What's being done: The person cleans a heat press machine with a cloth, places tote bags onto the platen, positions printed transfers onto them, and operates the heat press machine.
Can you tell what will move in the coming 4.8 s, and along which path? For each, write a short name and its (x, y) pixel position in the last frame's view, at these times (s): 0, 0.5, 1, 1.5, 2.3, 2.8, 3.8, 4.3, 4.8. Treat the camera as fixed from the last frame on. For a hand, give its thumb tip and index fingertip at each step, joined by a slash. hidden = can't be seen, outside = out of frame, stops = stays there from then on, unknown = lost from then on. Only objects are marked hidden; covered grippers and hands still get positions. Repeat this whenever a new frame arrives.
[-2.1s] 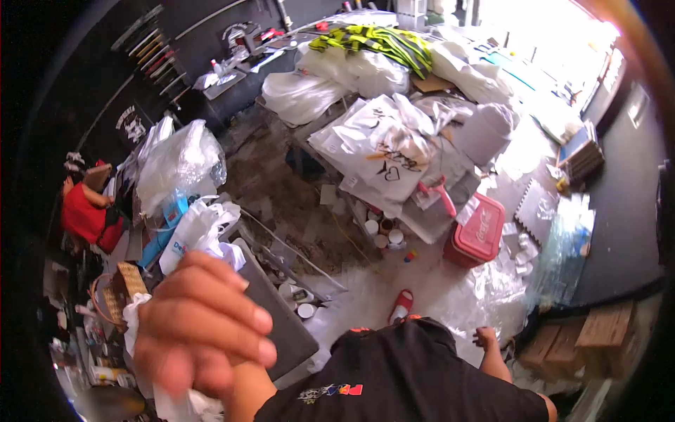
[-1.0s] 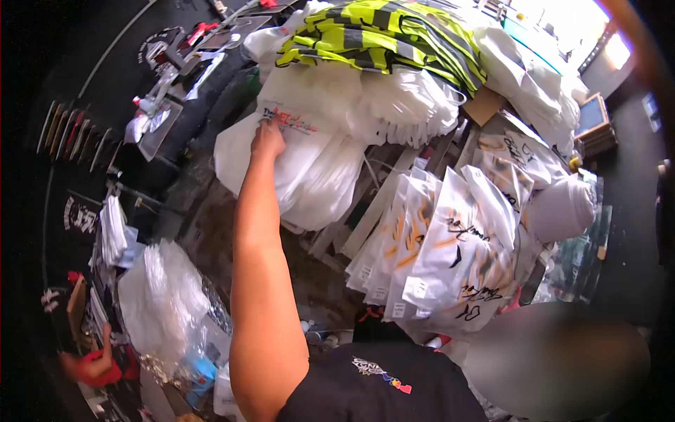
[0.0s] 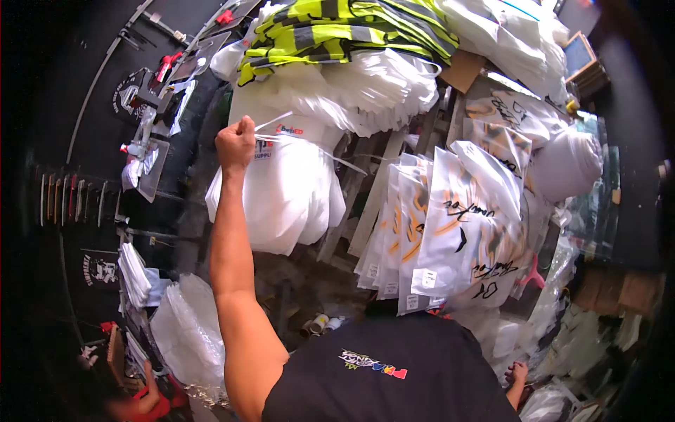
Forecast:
tied bundle of white printed tote bags: (283, 164) (274, 178) (200, 224) (438, 289) (506, 236) (483, 207) (494, 99) (476, 232) (467, 225)
left hand: (249, 116)/(248, 132) (214, 127)/(209, 149) (38, 199)/(56, 214) (519, 137)/(454, 23) (509, 232)/(508, 214) (483, 126)/(474, 119) (463, 102)/(448, 95) (501, 168)/(478, 151) (391, 89)/(391, 56)
right hand: (515, 364)/(515, 361) (514, 360)/(514, 358) (526, 340)/(525, 338) (513, 358)/(511, 356) (536, 331)/(535, 324) (514, 261)/(528, 250) (559, 293)/(580, 238) (473, 292)/(481, 278) (487, 322)/(492, 312)

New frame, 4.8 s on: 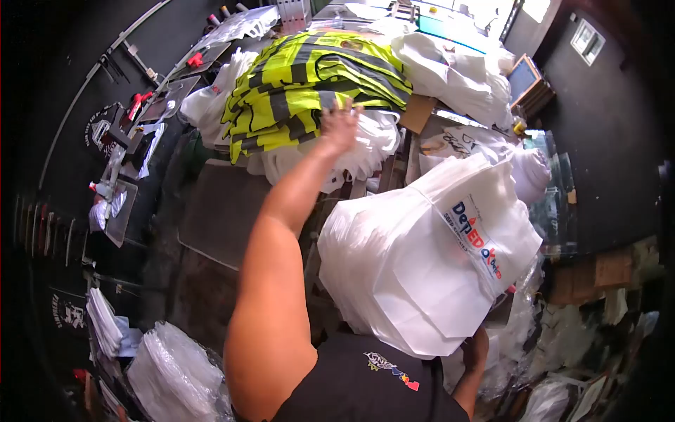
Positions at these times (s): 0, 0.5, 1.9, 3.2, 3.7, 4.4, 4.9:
tied bundle of white printed tote bags: (432, 253) (432, 253) (432, 253) (432, 253) (442, 234) (432, 244) (441, 229)
pile of neon yellow safety vests: (308, 87) (335, 64) (310, 80) stops
left hand: (358, 137)/(358, 107) (271, 42)/(273, 37) (297, 220)/(296, 211) (380, 352)/(377, 344) (453, 325)/(448, 291) (409, 344)/(409, 305) (483, 188)/(500, 149)
right hand: (468, 329)/(471, 321) (466, 377)/(462, 378) (462, 380)/(460, 380) (485, 376)/(482, 376) (478, 388)/(474, 388) (461, 390)/(459, 389) (440, 402)/(437, 403)

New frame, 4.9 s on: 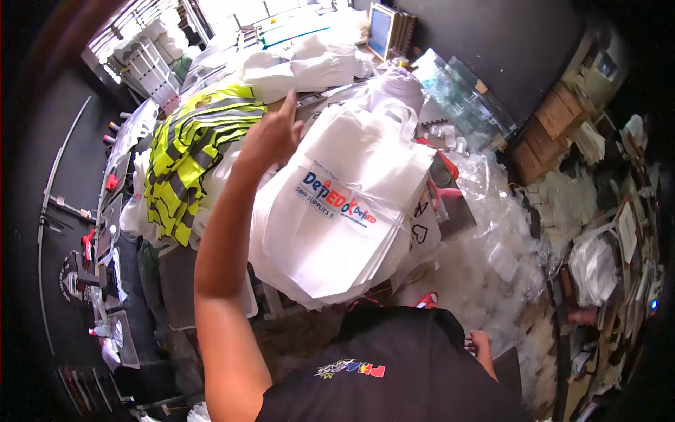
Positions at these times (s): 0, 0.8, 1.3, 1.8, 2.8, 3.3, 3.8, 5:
left hand: (298, 129)/(291, 95) (514, 221)/(518, 206) (513, 252)/(511, 246) (517, 210)/(518, 209) (591, 236)/(587, 236) (625, 218)/(624, 217) (628, 221)/(630, 215) (628, 225)/(629, 219)
right hand: (471, 331)/(469, 334) (520, 301)/(517, 302) (511, 326)/(507, 330) (534, 306)/(532, 307) (571, 332)/(568, 335) (629, 287)/(629, 288) (633, 249)/(637, 249) (633, 248)/(635, 246)

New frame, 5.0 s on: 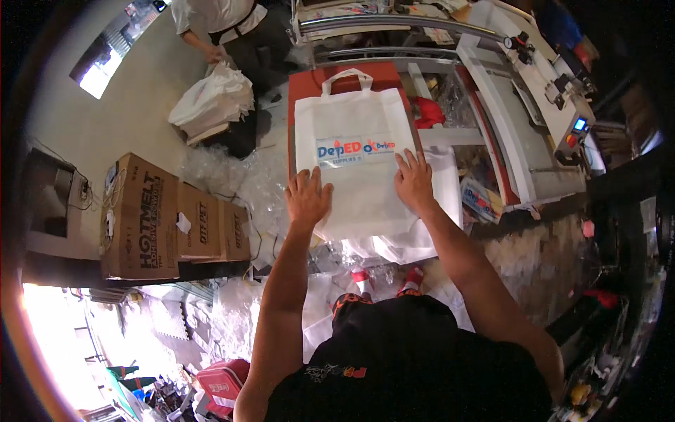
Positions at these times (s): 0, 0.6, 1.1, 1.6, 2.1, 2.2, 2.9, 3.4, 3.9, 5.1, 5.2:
sliding heat press head with control box: (542, 124) (542, 124) (542, 124) (544, 115) (524, 118) (507, 113) (378, 138) (344, 133) stops
left hand: (328, 187)/(316, 168) (303, 197)/(293, 189) (270, 226)/(268, 218) (314, 325)/(311, 331) (349, 352)/(348, 355) (352, 347)/(350, 349) (387, 374)/(389, 374) (398, 391)/(402, 391) (388, 405)/(389, 403) (466, 373)/(464, 375) (465, 375)/(463, 377)
right hand: (401, 172)/(401, 154) (418, 181)/(425, 171) (479, 183)/(479, 179) (555, 155)/(561, 155) (536, 155)/(543, 155) (523, 156)/(531, 157) (410, 177)/(410, 164) (475, 230)/(473, 216) (516, 301)/(513, 303) (539, 130)/(540, 126) (538, 130)/(538, 125)

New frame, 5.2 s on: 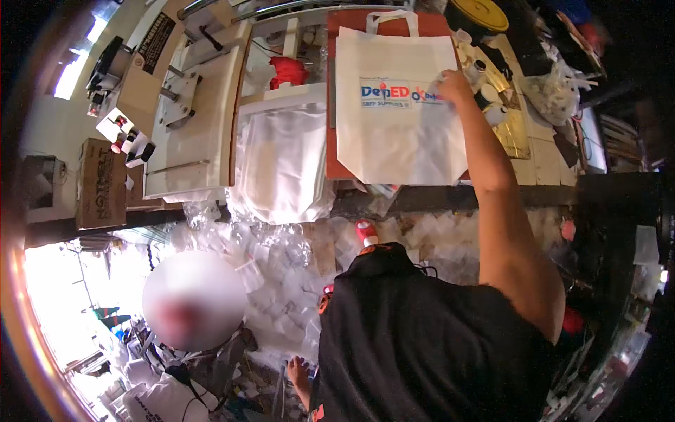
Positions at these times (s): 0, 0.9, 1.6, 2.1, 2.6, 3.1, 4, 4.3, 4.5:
clear transfer backing film: (401, 93) (280, 295) hidden hidden hidden hidden hidden hidden hidden
blank white tote bag: hidden hidden hidden (277, 185) (276, 182) (250, 337) (290, 377) (297, 376) (300, 373)
left hand: (295, 355)/(297, 356) (338, 372)/(341, 370) (347, 370)/(353, 369) (313, 363)/(318, 362) (315, 366)/(319, 364) (313, 378)/(317, 373) (268, 415)/(264, 410) (274, 418)/(270, 413) (275, 415)/(271, 410)
right hand: (438, 79)/(445, 73) (305, 295)/(301, 281) (311, 187)/(321, 185) (306, 178)/(318, 179) (301, 178)/(308, 180) (258, 344)/(258, 337) (267, 378)/(266, 373) (270, 372)/(269, 368) (272, 372)/(271, 367)

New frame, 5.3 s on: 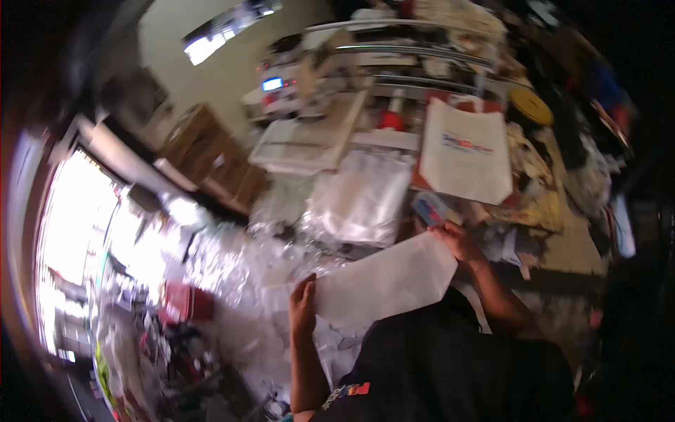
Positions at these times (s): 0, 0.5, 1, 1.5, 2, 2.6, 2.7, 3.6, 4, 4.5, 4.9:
blank white tote bag: (380, 283) (473, 87) (477, 94) (466, 153) (466, 154) (464, 166) stops
DepEd logo transfer film: hidden hidden hidden hidden hidden hidden hidden (443, 240) (429, 214) (471, 136) (472, 133)
left hand: (312, 282)/(314, 276) (422, 38)/(416, 38) (440, 105)/(438, 95) (433, 155)/(431, 148) (429, 157)/(424, 153) (394, 182)/(391, 182) (366, 220)/(366, 222) (332, 277)/(332, 280) (401, 230)/(403, 214) (449, 124)/(446, 117) (450, 139)/(448, 129)
right hand: (437, 230)/(432, 230) (544, 68)/(540, 67) (519, 126)/(519, 119) (507, 167)/(508, 161) (510, 174)/(515, 170) (523, 217)/(520, 220) (508, 239)/(506, 244) (454, 240)/(453, 242) (457, 220)/(456, 216) (499, 143)/(501, 139) (496, 139)/(499, 135)

